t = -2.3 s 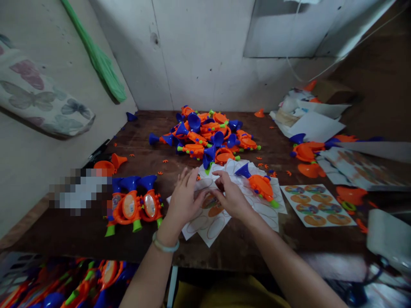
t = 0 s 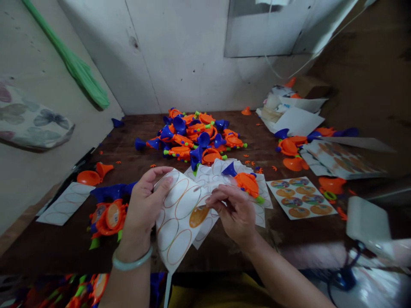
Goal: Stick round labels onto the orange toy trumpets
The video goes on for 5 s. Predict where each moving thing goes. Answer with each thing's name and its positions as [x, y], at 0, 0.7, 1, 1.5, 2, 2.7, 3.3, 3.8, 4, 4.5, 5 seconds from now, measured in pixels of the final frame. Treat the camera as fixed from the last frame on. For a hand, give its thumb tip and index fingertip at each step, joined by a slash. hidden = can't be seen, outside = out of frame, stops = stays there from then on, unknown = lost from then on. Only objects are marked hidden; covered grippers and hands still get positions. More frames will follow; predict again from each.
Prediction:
orange toy trumpet with blue bell: [180, 153] [180, 149] [181, 181] [184, 207] [180, 210] [181, 208] [177, 210] [184, 190] [172, 200] stops
white label backing sheet: [179, 217] [188, 207] [188, 207] hidden hidden hidden hidden hidden hidden hidden hidden
orange oval label: [198, 216] [234, 208] [251, 204] [193, 213] [188, 210] [189, 209] [185, 207] hidden hidden hidden hidden
multicolored oval label: hidden [228, 160] [254, 147] [215, 157] [209, 157] [210, 159] [239, 131] [213, 165] [203, 178] [178, 210] [180, 207]
left hand: [175, 175]/[170, 171] [185, 154]/[188, 147] [185, 172]/[184, 164] [189, 215]/[172, 187] [194, 219]/[177, 188] [188, 213]/[173, 193] [180, 214]/[166, 197] [198, 221]/[174, 191] [177, 208]/[162, 186] [180, 223]/[166, 191] [177, 214]/[169, 191]
right hand: [211, 200]/[218, 187] [229, 183]/[242, 164] [255, 188]/[262, 149] [204, 196]/[227, 158] [201, 195]/[223, 160] [203, 195]/[225, 162] [209, 180]/[242, 150] [188, 204]/[213, 162] [179, 235]/[180, 190] [181, 195]/[187, 193] [183, 195]/[187, 195]

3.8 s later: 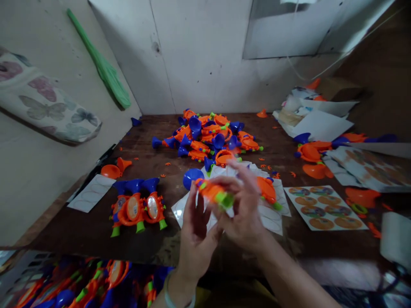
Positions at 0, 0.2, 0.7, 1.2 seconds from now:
orange toy trumpet with blue bell: [208, 190] [192, 199] [197, 202] [198, 201]
multicolored oval label: [237, 167] [226, 179] [200, 209] [201, 206]
left hand: [217, 222]/[194, 190] [195, 206]/[181, 184] [201, 222]/[187, 189] [197, 213]/[190, 190]
right hand: [209, 203]/[240, 164] [205, 232]/[206, 189] [203, 195]/[208, 193] [205, 194]/[208, 194]

